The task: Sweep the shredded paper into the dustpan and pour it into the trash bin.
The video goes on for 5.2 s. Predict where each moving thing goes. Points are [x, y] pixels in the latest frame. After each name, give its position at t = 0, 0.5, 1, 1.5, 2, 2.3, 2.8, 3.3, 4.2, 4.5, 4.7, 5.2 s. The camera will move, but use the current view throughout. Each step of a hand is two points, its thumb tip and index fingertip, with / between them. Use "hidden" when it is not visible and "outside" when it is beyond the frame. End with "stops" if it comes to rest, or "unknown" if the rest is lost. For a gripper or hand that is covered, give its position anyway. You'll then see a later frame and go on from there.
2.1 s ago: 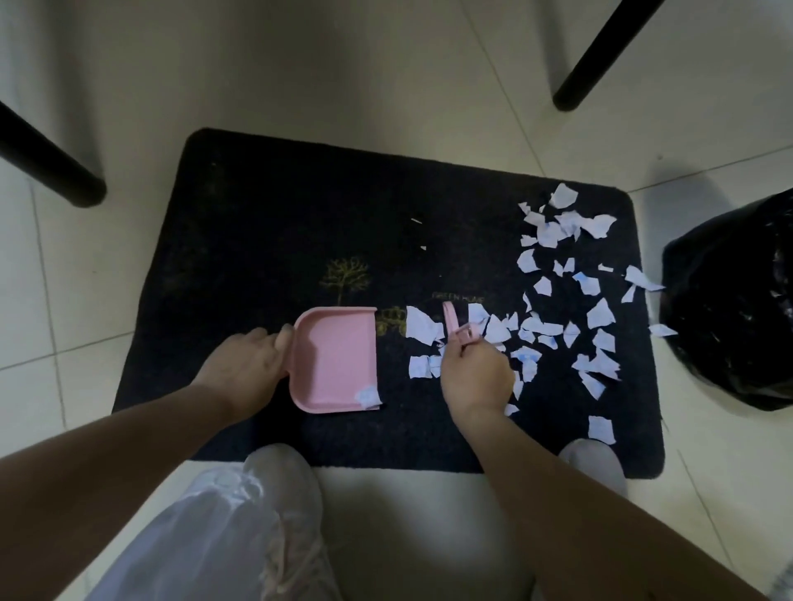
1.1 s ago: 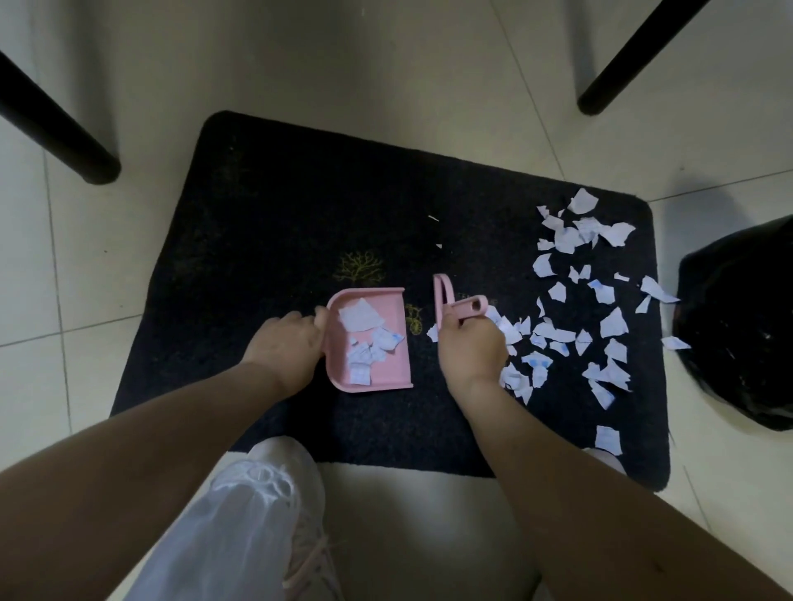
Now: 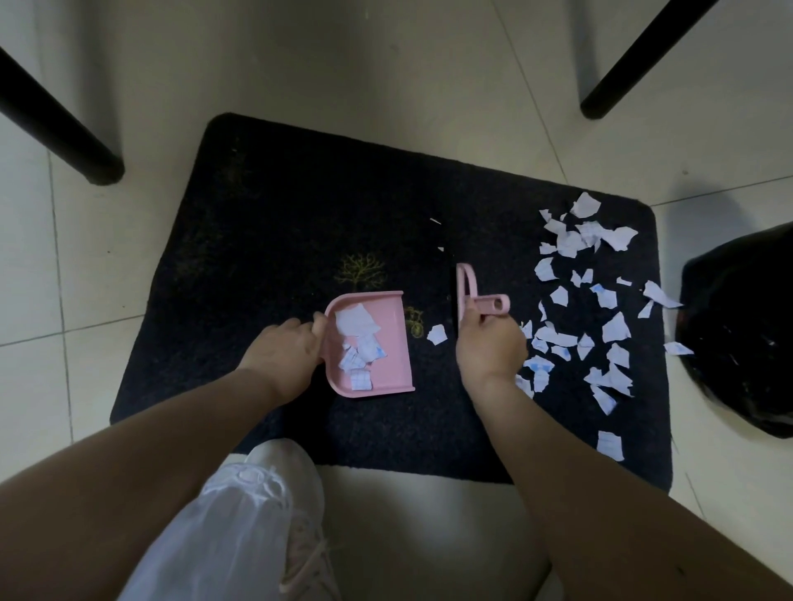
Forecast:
pink dustpan: [368, 343] [367, 343] [383, 333] [383, 334] [382, 334] [394, 329] [395, 330] [394, 330] [380, 258] stops
small pink hand brush: [473, 304] [488, 305] [484, 318] [495, 312] [503, 302] [583, 322] [462, 319] [441, 304] [473, 200] [433, 222] [457, 210] [414, 246]
first bunch of white paper scraps: [359, 344] [360, 344] [374, 336] [373, 335] [374, 335] [387, 331] [406, 328] [396, 328] [373, 265] stops
left hand: [323, 342]/[323, 298] [321, 343]/[322, 301] [331, 336]/[337, 291] [330, 337]/[336, 292] [331, 336]/[336, 292] [343, 332]/[350, 287] [343, 332]/[349, 289] [343, 332]/[349, 290] [334, 268]/[332, 236] [335, 266]/[332, 225] [334, 267]/[332, 223] [329, 267]/[330, 224]
right hand: [477, 297]/[469, 326] [494, 299]/[477, 330] [490, 318]/[472, 332] [501, 311]/[480, 325] [511, 307]/[496, 323] [595, 320]/[579, 344] [468, 325]/[464, 350] [447, 307]/[443, 316] [478, 187]/[480, 215] [436, 213]/[432, 228] [465, 199]/[469, 225] [424, 240]/[428, 272]

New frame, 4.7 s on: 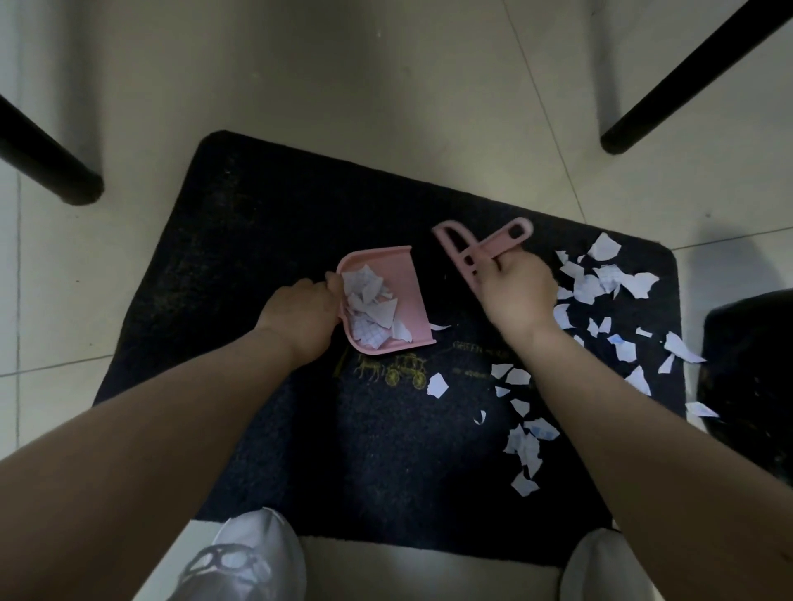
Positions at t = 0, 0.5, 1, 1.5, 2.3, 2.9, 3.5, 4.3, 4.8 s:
pink dustpan: [380, 300] [377, 303] [360, 297] [360, 298] [357, 322] [358, 342] [365, 375] stops
small pink hand brush: [471, 255] [421, 295] [467, 249] [475, 246] [466, 309] [502, 348] [462, 366] [507, 366] [486, 386]
first bunch of white paper scraps: [372, 307] [368, 311] [350, 305] [350, 306] [345, 331] [346, 352] [353, 382] stops
left hand: [331, 308]/[331, 259] [325, 308]/[328, 260] [307, 309]/[306, 266] [308, 306]/[306, 258] [304, 330]/[305, 280] [305, 349]/[303, 302] [311, 374]/[317, 328] stops
right hand: [481, 245]/[483, 272] [433, 289]/[436, 326] [473, 234]/[464, 248] [483, 230]/[479, 263] [472, 304]/[463, 335] [511, 340]/[501, 379] [469, 369]/[454, 406] [517, 369]/[497, 378] [493, 394]/[482, 396]

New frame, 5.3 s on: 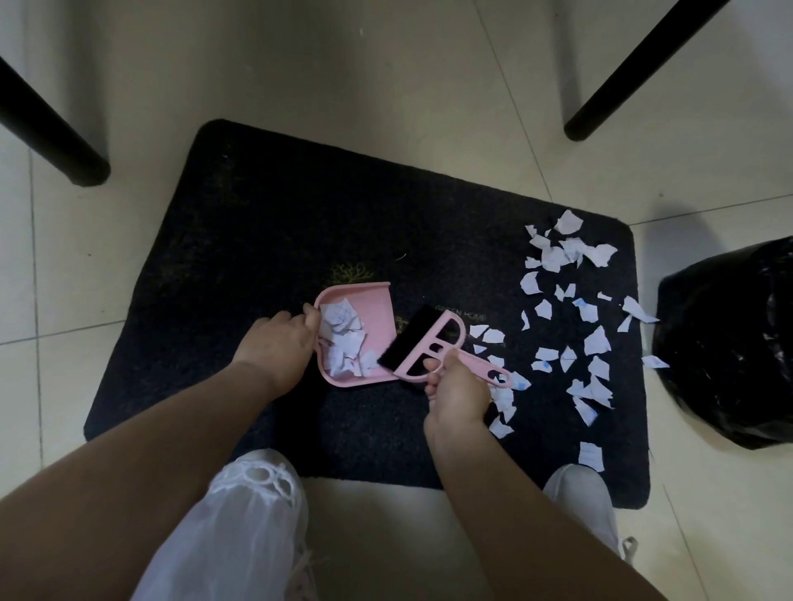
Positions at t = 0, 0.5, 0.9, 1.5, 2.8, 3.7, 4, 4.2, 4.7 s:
pink dustpan: [356, 333] [399, 328] [422, 344] [423, 344] [416, 362] [420, 362] [420, 362] [428, 348] [546, 210]
small pink hand brush: [435, 348] [540, 333] [549, 341] [534, 344] [507, 358] [507, 369] [478, 348] [519, 317] [702, 153]
first bunch of white paper scraps: [344, 338] [383, 335] [401, 350] [403, 351] [402, 363] [406, 363] [401, 363] [406, 347] [490, 212]
left hand: [308, 335]/[313, 292] [353, 326]/[357, 283] [379, 333]/[391, 295] [380, 334]/[391, 295] [372, 351]/[386, 311] [375, 351]/[386, 311] [376, 352]/[387, 312] [384, 341]/[393, 298] [484, 200]/[476, 163]
right hand: [449, 353]/[437, 357] [551, 332]/[534, 343] [551, 339]/[545, 370] [535, 336]/[527, 369] [519, 351]/[499, 381] [508, 365]/[493, 395] [485, 339]/[473, 378] [528, 306]/[515, 345] [754, 115]/[702, 154]

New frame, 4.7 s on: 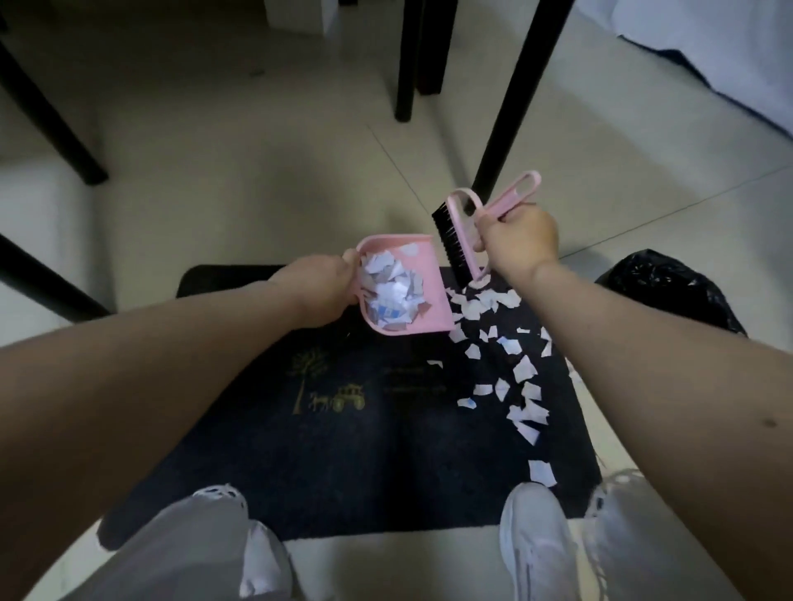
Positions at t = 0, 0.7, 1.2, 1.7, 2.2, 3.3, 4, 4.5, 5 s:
pink dustpan: [400, 284] [633, 291] [654, 301] [669, 294] [448, 287] [370, 341] [362, 333] stops
small pink hand brush: [472, 232] outside [777, 322] outside [617, 279] [504, 260] [491, 309] [467, 288] [488, 269]
first bunch of white paper scraps: [392, 289] [606, 294] [648, 341] [667, 349] stops
left hand: [354, 288]/[347, 266] [628, 296]/[618, 259] [676, 281]/[675, 275] [666, 276]/[683, 257] [448, 286]/[423, 274] [360, 333]/[351, 302] [418, 337]/[423, 325] stops
right hand: [484, 208]/[476, 232] outside outside/[771, 334] outside/[792, 344] [629, 259]/[632, 297] [508, 258]/[511, 267] [497, 309]/[489, 312] [475, 288]/[471, 295] [488, 268]/[486, 271]

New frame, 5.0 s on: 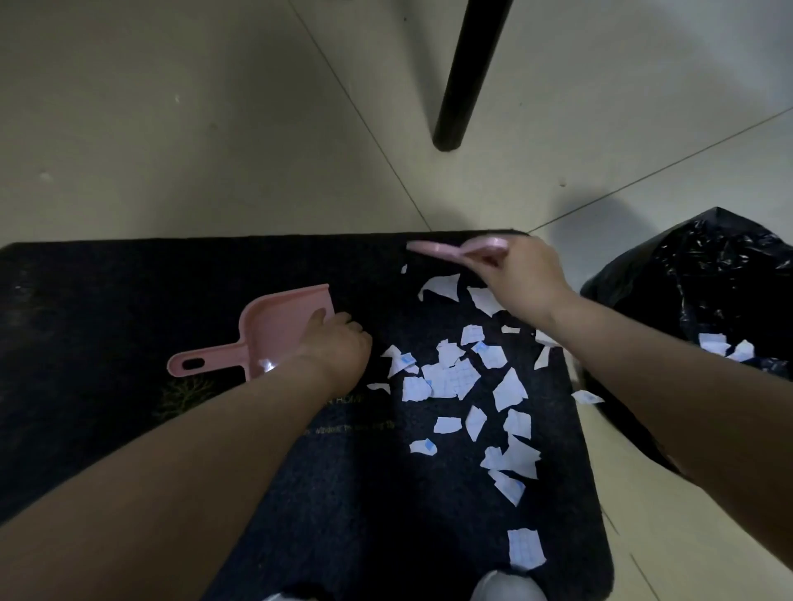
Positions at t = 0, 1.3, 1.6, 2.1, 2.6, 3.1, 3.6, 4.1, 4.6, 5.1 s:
small pink hand brush: [456, 250] [472, 314] [563, 290] [500, 356] [634, 410] [581, 409] [614, 391] [579, 368] [508, 359] [582, 518]
second bunch of white paper scraps: [473, 388] [469, 396] [473, 390] [468, 387] [472, 395] [468, 388] [468, 382] [464, 389] [445, 389] [446, 388]
left hand: [350, 360]/[361, 336] [370, 356]/[381, 337] [363, 369]/[380, 337] [365, 390]/[384, 350] [377, 435]/[390, 396] [423, 447]/[423, 415] [383, 455]/[390, 441] [383, 452]/[390, 433] [369, 451]/[389, 423] [374, 468]/[408, 439]
right hand: [456, 250]/[454, 253] [479, 313]/[471, 320] [568, 291]/[575, 321] [511, 363]/[506, 376] [655, 412]/[648, 468] [600, 398]/[601, 454] [642, 380]/[623, 426] [601, 352]/[595, 408] [521, 349]/[531, 396] [591, 505]/[594, 505]

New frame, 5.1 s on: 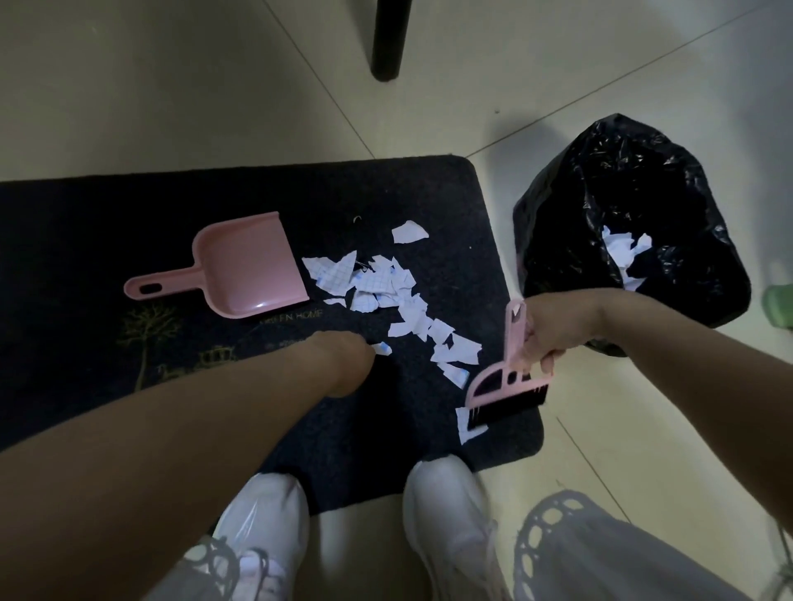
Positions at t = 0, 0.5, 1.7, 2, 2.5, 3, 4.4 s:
pink dustpan: [245, 266] [245, 266] [245, 266] [245, 266] [251, 267] [254, 268] [268, 303]
small pink hand brush: [509, 378] [467, 377] [413, 241] [462, 232] [409, 247] [421, 205] [412, 198]
second bunch of white paper scraps: [396, 297] [395, 295] [381, 286] [383, 281] [358, 279] [347, 268] [353, 270]
left hand: [335, 367]/[366, 345] [340, 374]/[366, 358] [307, 344]/[319, 340] [279, 286]/[297, 268] [209, 271]/[198, 241] [191, 285]/[164, 248] [202, 304]/[208, 301]
right hand: [515, 366]/[519, 367] [471, 370]/[487, 375] [418, 231]/[420, 242] [476, 216]/[478, 263] [410, 253]/[407, 277] [428, 192]/[429, 223] [412, 192]/[421, 214]

